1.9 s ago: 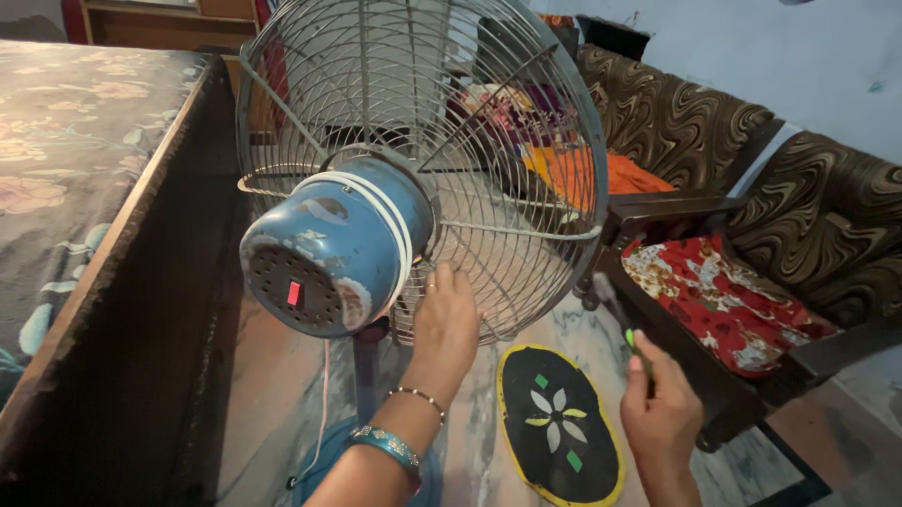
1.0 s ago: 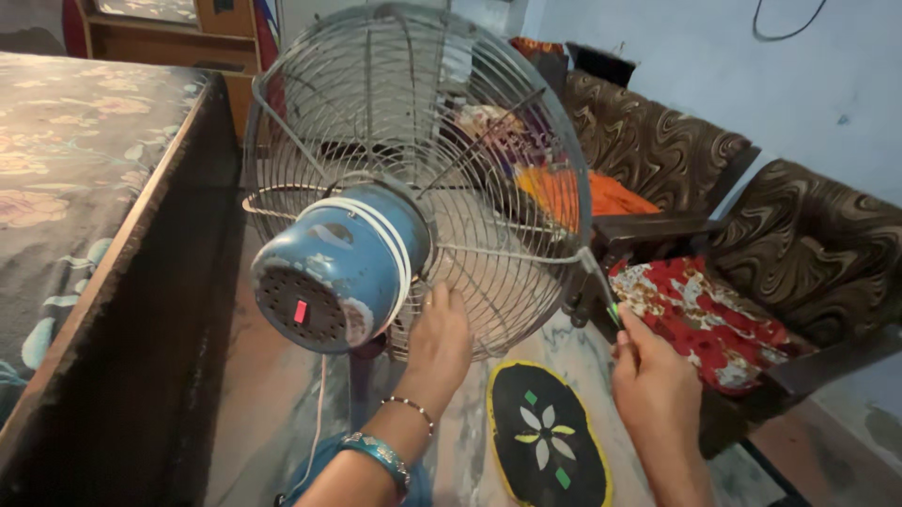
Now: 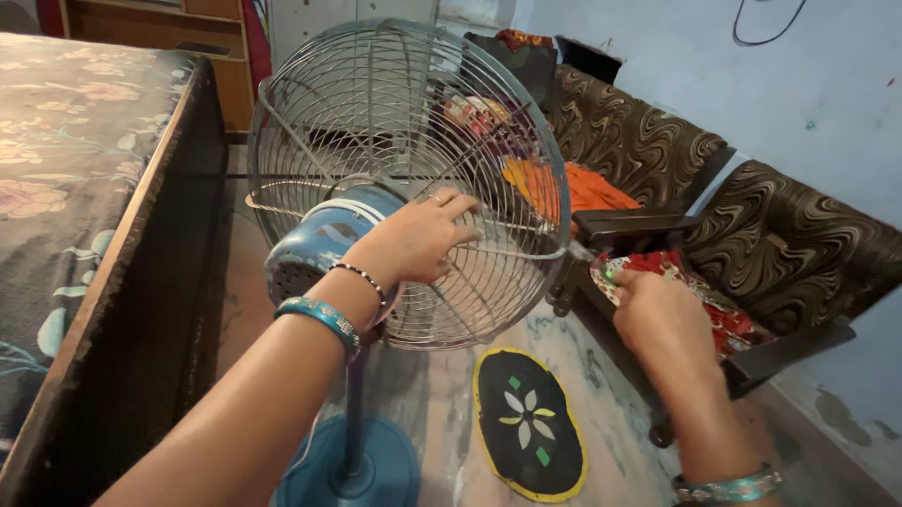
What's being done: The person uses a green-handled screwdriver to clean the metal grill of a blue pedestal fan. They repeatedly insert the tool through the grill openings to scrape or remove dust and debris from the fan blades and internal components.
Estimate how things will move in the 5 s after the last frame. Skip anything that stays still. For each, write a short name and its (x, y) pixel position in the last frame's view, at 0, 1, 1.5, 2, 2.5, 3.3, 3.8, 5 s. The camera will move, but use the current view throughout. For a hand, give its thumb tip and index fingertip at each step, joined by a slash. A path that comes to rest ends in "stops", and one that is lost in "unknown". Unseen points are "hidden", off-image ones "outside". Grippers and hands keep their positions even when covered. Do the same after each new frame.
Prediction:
green-handled brush tool: (598, 265) (580, 278) (541, 274) (510, 273) (507, 274) (495, 279) (486, 271) (466, 266)
left hand: (445, 268)/(478, 237) (459, 259)/(474, 257) (446, 253)/(475, 247) (427, 221)/(444, 208) (433, 223)/(437, 220) (431, 229)/(437, 224) (430, 231)/(435, 227) (435, 220)/(443, 218)
right hand: (621, 290)/(614, 277) (588, 302)/(588, 286) (559, 315)/(555, 288) (533, 313)/(525, 285) (518, 305)/(520, 308) (498, 303)/(504, 283) (482, 287)/(487, 282) (471, 289)/(471, 280)

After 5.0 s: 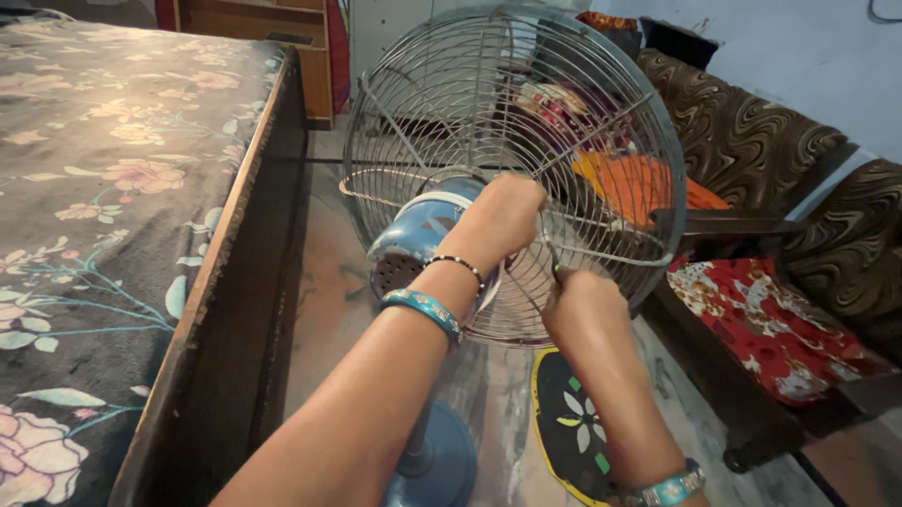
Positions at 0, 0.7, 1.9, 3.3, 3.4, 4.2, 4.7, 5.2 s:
green-handled brush tool: (554, 262) (540, 259) (531, 251) (612, 270) (610, 270) (617, 283) (605, 266) (603, 270)
left hand: (523, 214)/(531, 212) (518, 216)/(539, 204) (518, 216)/(536, 206) (517, 247)/(546, 243) stops
right hand: (559, 286)/(558, 276) (544, 285)/(542, 278) (533, 285)/(529, 272) (618, 289)/(605, 295) (615, 284)/(603, 288) (622, 309)/(624, 297) (609, 288)/(609, 291) (602, 289)/(607, 277)

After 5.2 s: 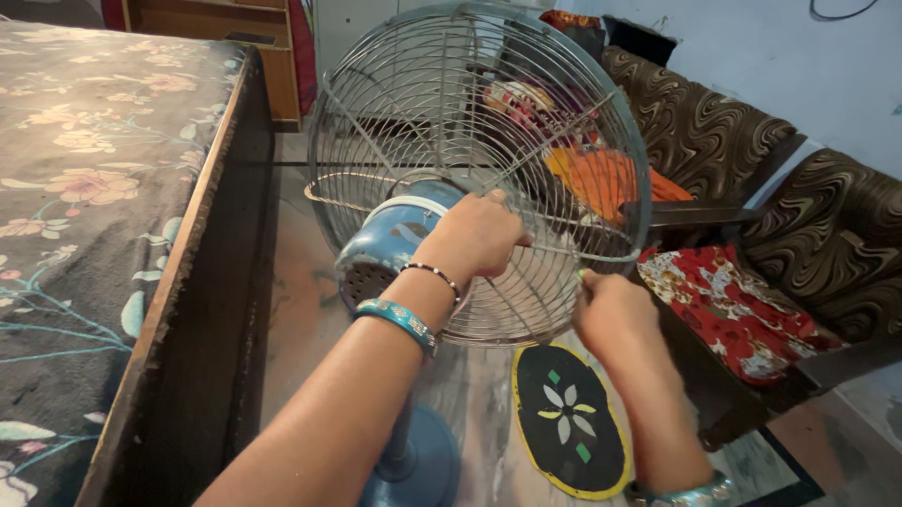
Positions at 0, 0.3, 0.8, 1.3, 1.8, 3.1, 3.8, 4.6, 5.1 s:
green-handled brush tool: (581, 269) (585, 281) (572, 267) (577, 279) (610, 289) (640, 295) (624, 286) (645, 295) (634, 287)
right hand: (581, 289)/(585, 275) (592, 308)/(595, 290) (573, 300)/(575, 306) (577, 302)/(579, 298) (620, 317)/(623, 296) (651, 326)/(655, 312) (633, 314)/(633, 311) (658, 325)/(663, 308) (647, 314)/(647, 299)

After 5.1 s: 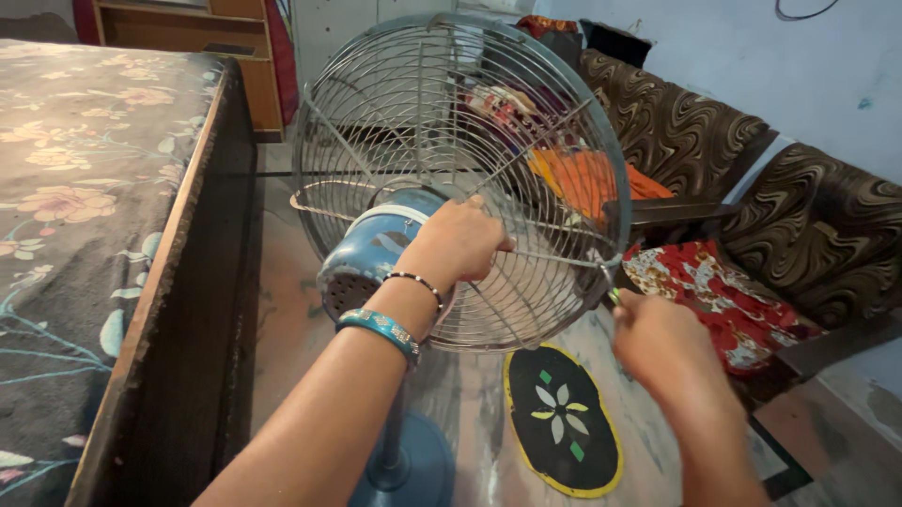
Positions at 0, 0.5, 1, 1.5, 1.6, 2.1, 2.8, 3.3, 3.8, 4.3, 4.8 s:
green-handled brush tool: (610, 286) (631, 285) (618, 289) (612, 211) (600, 183) (606, 252) (585, 241) (564, 199) (577, 267) (544, 205) (556, 254)
left hand: (478, 256)/(510, 250) (477, 258)/(507, 251) (474, 256)/(499, 250) (478, 246)/(494, 236) (480, 244)/(490, 235) (464, 196)/(474, 173) (469, 207)/(477, 177) (470, 210)/(476, 171) (475, 207)/(476, 169) (479, 210)/(477, 171) (468, 205)/(475, 171)
right hand: (623, 312)/(624, 297) (639, 310)/(646, 300) (621, 315)/(629, 303) (602, 240)/(609, 221) (588, 222)/(599, 203) (590, 301)/(608, 266) (573, 287)/(587, 256) (558, 260)/(569, 214) (567, 318)/(577, 278) (541, 256)/(549, 217) (547, 303)/(560, 268)

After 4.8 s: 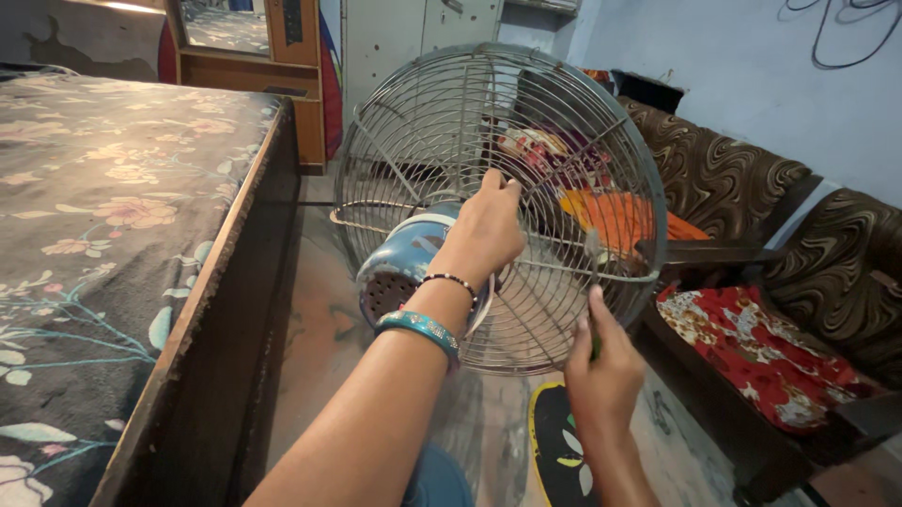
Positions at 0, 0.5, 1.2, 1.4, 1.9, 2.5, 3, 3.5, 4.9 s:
green-handled brush tool: (593, 275) (583, 295) (553, 295) (552, 269) (554, 301) (534, 264) (532, 243) (534, 237) (656, 180)
left hand: (506, 225)/(513, 194) (504, 220)/(516, 194) (502, 214)/(515, 188) (503, 215)/(515, 187) (506, 216)/(518, 188) (502, 211)/(512, 191) (500, 204)/(509, 180) (504, 207)/(504, 171) (503, 216)/(503, 177)
right hand: (584, 324)/(597, 289) (580, 342)/(586, 305) (553, 341)/(556, 305) (550, 321)/(555, 285) (555, 347)/(557, 312) (541, 311)/(538, 277) (546, 298)/(540, 258) (580, 274)/(552, 240) (657, 223)/(662, 191)

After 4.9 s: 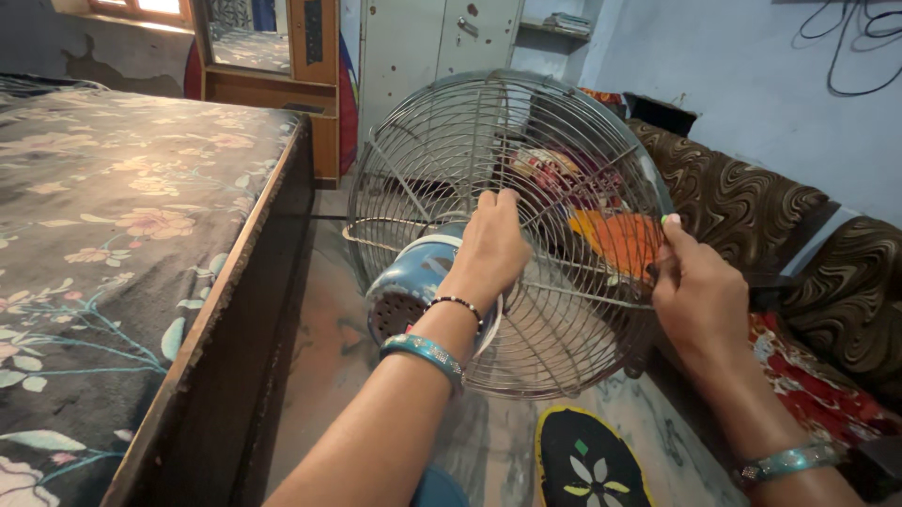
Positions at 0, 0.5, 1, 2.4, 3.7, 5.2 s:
green-handled brush tool: (662, 207) (598, 235) (589, 261) (571, 275) (563, 264) (536, 219)
left hand: (510, 238)/(511, 199) (508, 235)/(515, 205) (511, 236)/(516, 204) (512, 240)/(520, 218) (504, 230)/(508, 197) (458, 206)/(454, 182)
right hand: (664, 249)/(668, 218) (618, 295)/(611, 250) (590, 317)/(596, 279) (581, 319)/(580, 293) (573, 319)/(576, 280) (577, 257)/(549, 227)

